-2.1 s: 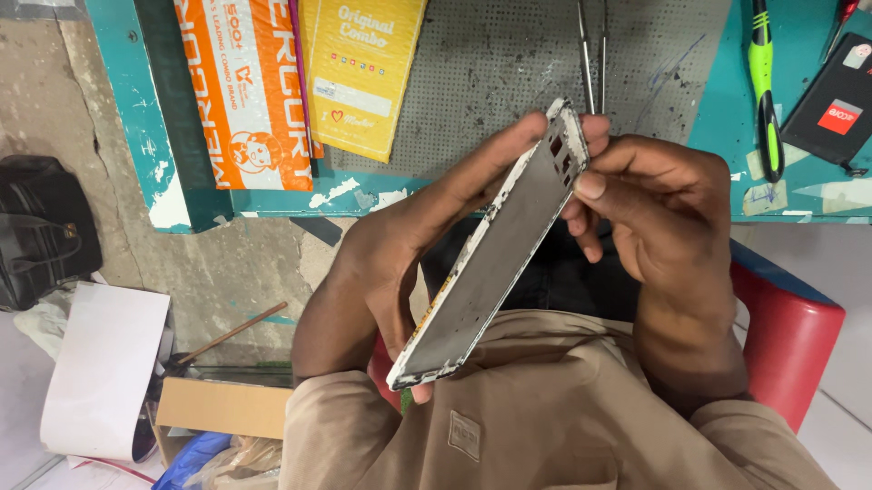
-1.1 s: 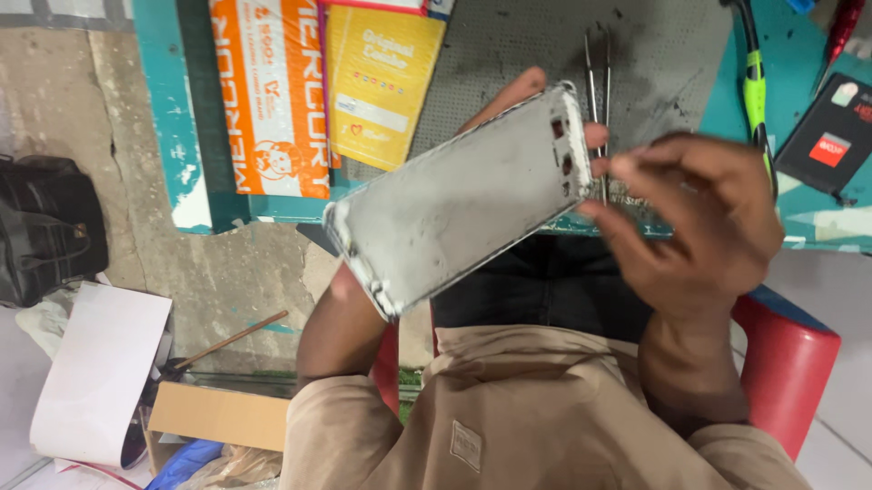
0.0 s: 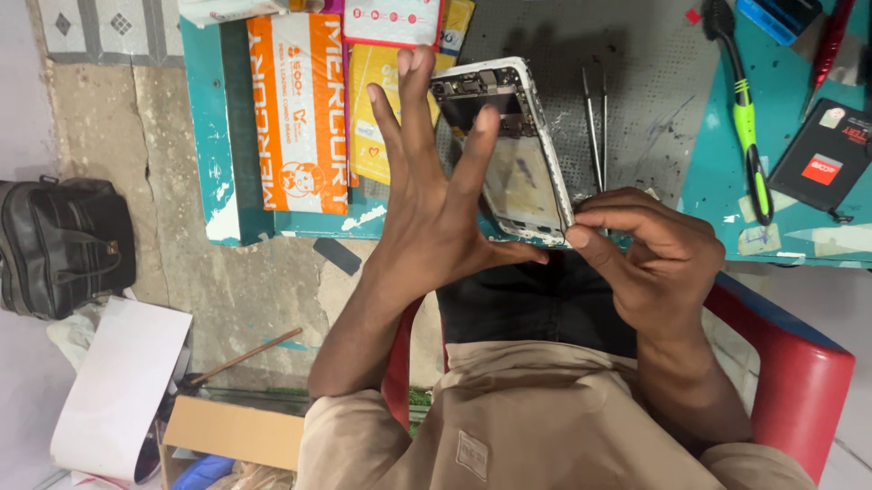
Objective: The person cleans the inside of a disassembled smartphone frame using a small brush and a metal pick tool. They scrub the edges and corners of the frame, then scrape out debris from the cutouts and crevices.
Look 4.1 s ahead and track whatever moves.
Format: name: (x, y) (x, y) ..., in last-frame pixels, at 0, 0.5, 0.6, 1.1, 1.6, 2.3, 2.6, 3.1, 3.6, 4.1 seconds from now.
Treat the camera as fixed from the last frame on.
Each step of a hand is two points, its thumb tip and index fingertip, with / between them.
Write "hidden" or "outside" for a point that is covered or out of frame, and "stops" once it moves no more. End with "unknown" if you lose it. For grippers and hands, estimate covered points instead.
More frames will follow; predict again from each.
white-edged smartphone frame: (507, 152) (504, 169) (501, 181) (497, 166) (492, 158) (489, 168) stops
metal tweezers: (597, 136) (597, 136) (597, 136) (616, 121) (722, 196) (626, 256) (618, 250) stops
left hand: (546, 260)/(494, 110) (556, 259)/(493, 94) (551, 269)/(487, 83) (538, 262)/(481, 91) (542, 258)/(457, 86) (529, 251)/(446, 97) (526, 250)/(444, 99) (527, 248)/(449, 97) stops
right hand: (570, 228)/(583, 217) (540, 258)/(554, 240) (553, 254)/(572, 227) (602, 163)/(610, 161) (682, 227)/(675, 200) (592, 262)/(593, 248) (584, 259)/(582, 249) (586, 256)/(581, 246) (582, 254)/(580, 241) (578, 258)/(580, 247)

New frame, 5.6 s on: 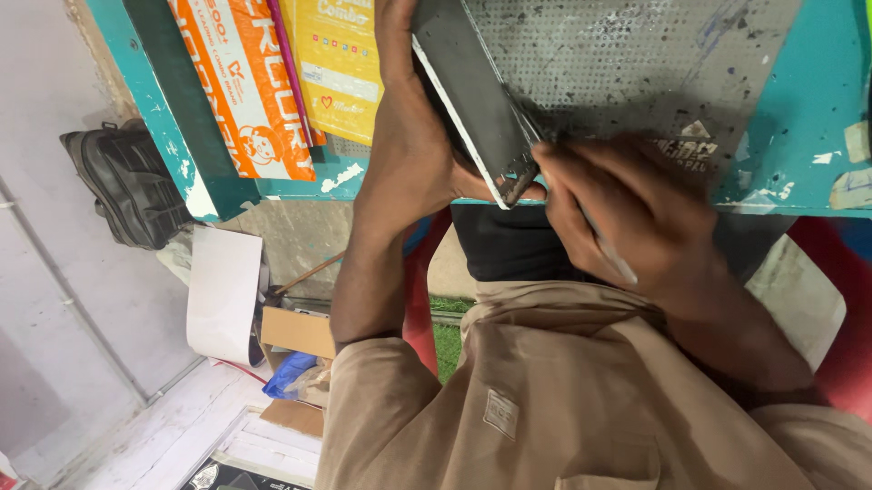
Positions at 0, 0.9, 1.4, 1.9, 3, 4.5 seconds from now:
white-edged smartphone frame: (474, 98) (464, 90) (458, 81) (456, 80) (454, 79) (474, 79)
metal tweezers: (567, 188) (545, 146) (531, 124) (507, 92) (509, 69) (604, 220)
left hand: (544, 199)/outside (541, 181)/outside (526, 149)/outside (540, 174)/outside (537, 195)/outside (552, 190)/outside
right hand: (567, 176)/(561, 156) (540, 167)/(532, 126) (537, 139)/(522, 103) (520, 116)/(505, 66) (500, 75)/(488, 35) (579, 200)/(574, 171)

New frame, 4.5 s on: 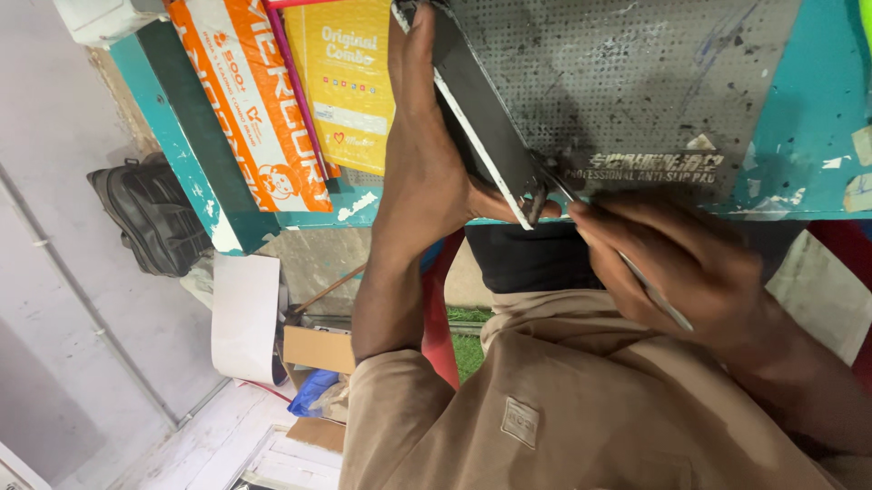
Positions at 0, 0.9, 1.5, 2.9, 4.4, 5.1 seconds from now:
white-edged smartphone frame: (477, 114) (481, 119) (473, 116) (466, 117) (457, 116) (463, 124)
metal tweezers: (608, 242) (587, 225) (577, 214) (555, 188) (520, 124) (544, 127)
left hand: (557, 211)/(407, 26) (555, 204)/(413, 31) (554, 212)/(400, 27) (547, 176)/(401, 36) (527, 181)/(396, 27) (542, 227)/(402, 32)
right hand: (583, 223)/(575, 198) (585, 224)/(572, 199) (583, 219)/(571, 195) (552, 194)/(546, 163) (509, 131)/(492, 91) (525, 133)/(514, 89)

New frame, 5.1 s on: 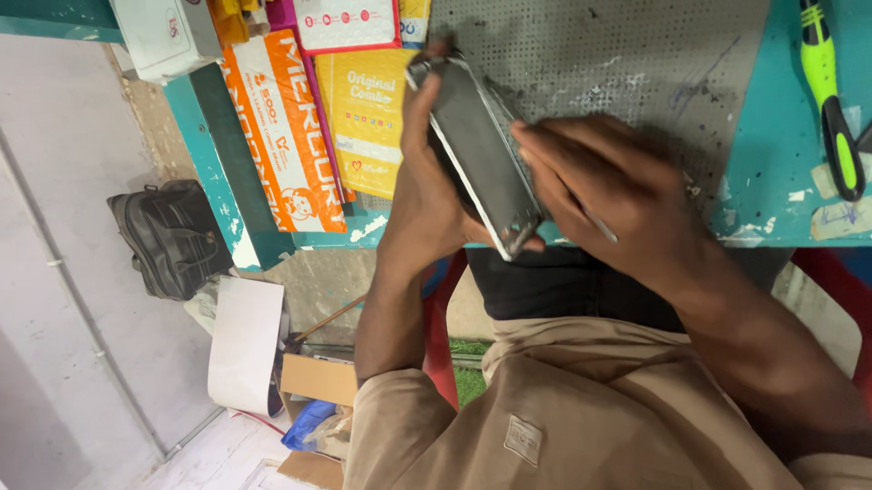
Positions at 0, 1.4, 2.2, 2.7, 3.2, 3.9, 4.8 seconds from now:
white-edged smartphone frame: (477, 155) (495, 150) (495, 154) (493, 154) (493, 155) (492, 164) (488, 166)
metal tweezers: (548, 161) (554, 118) (555, 128) (551, 126) (544, 122) (545, 140) (553, 177)
left hand: (544, 248)/(430, 78) (538, 256)/(475, 81) (543, 254)/(475, 86) (543, 253)/(475, 85) (544, 255)/(476, 84) (545, 258)/(471, 93) (541, 263)/(460, 102)
right hand: (531, 165)/(523, 128) (555, 174)/(544, 142) (556, 177)/(545, 143) (551, 177)/(540, 142) (545, 172)/(535, 135) (540, 166)/(530, 129) (545, 174)/(535, 144)

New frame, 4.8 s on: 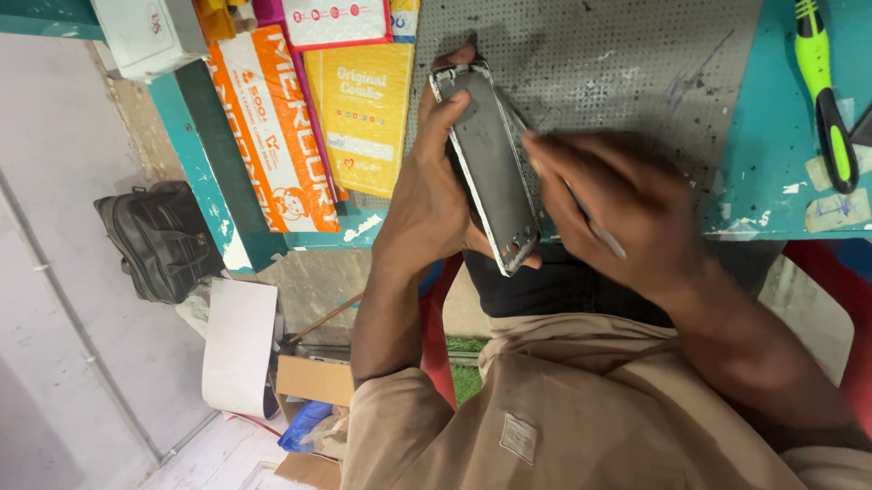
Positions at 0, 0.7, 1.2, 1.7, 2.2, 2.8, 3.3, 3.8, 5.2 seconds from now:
white-edged smartphone frame: (486, 166) (483, 173) (471, 259) (460, 285) (466, 280) (496, 304) (533, 287) (530, 289) (494, 275)
metal tweezers: (561, 174) (669, 202) (542, 198) stops
green and black toothbrush: (816, 68) (816, 68) (826, 39) (719, 143) (733, 137) (717, 184) (721, 152) (713, 219) (844, 203)
small red sticker scrap: hidden hidden outside (528, 142) (537, 145) (557, 186) (565, 182) (574, 178) (606, 101)
left hand: (541, 264)/(459, 99) (535, 273)/(438, 104) (527, 346)/(401, 194) (516, 378)/(393, 234) (519, 371)/(398, 237) (531, 386)/(451, 306) (552, 377)/(503, 328) (559, 358)/(515, 306) (541, 362)/(455, 285)
right hand: (545, 173)/(536, 142) (629, 156)/(626, 119) (802, 57)/(821, 2) (673, 172)/(601, 159) (679, 186)/(623, 177) (577, 218)/(595, 143) (587, 186)/(603, 153) (589, 188)/(593, 166) (672, 180)/(721, 135)

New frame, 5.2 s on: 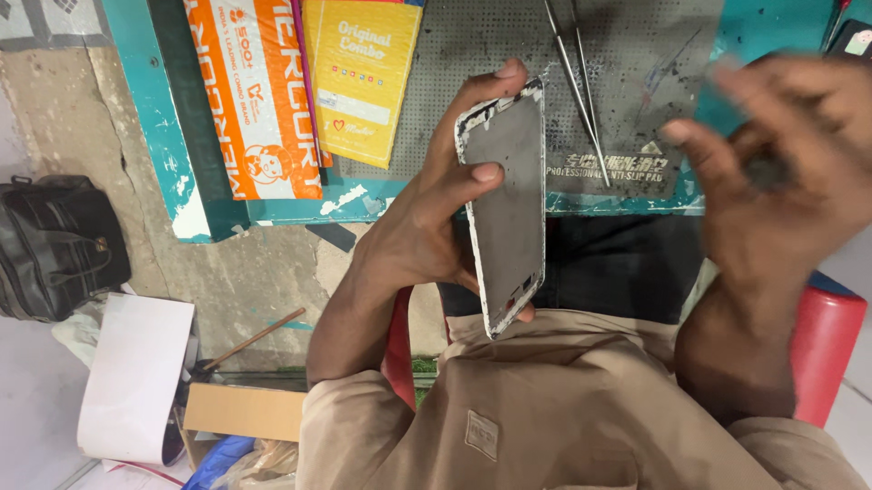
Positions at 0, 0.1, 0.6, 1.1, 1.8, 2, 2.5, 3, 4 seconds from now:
white-edged smartphone frame: (504, 207) (505, 206) (497, 198) (500, 192) (473, 174) (464, 167) (476, 159) (478, 155) (450, 134)
green and black toothbrush: (766, 169) (787, 165) (660, 155) (660, 178) (679, 199) (637, 200) (647, 168) (639, 142) hidden
left hand: (533, 319)/(495, 178) (534, 319)/(493, 177) (541, 319)/(477, 162) (539, 307)/(483, 154) (551, 279)/(427, 137) (549, 267)/(419, 133) (554, 258)/(435, 127) (554, 253)/(425, 116) (537, 243)/(375, 68)
right hand: (651, 132)/(698, 78) (666, 134)/(754, 52) (627, 157)/(593, 144) (611, 168)/(584, 154) (613, 185)/(601, 171) (590, 199)/(568, 183) (603, 177)/(574, 160) (601, 146)/(570, 124) (682, 198)/(635, 160)

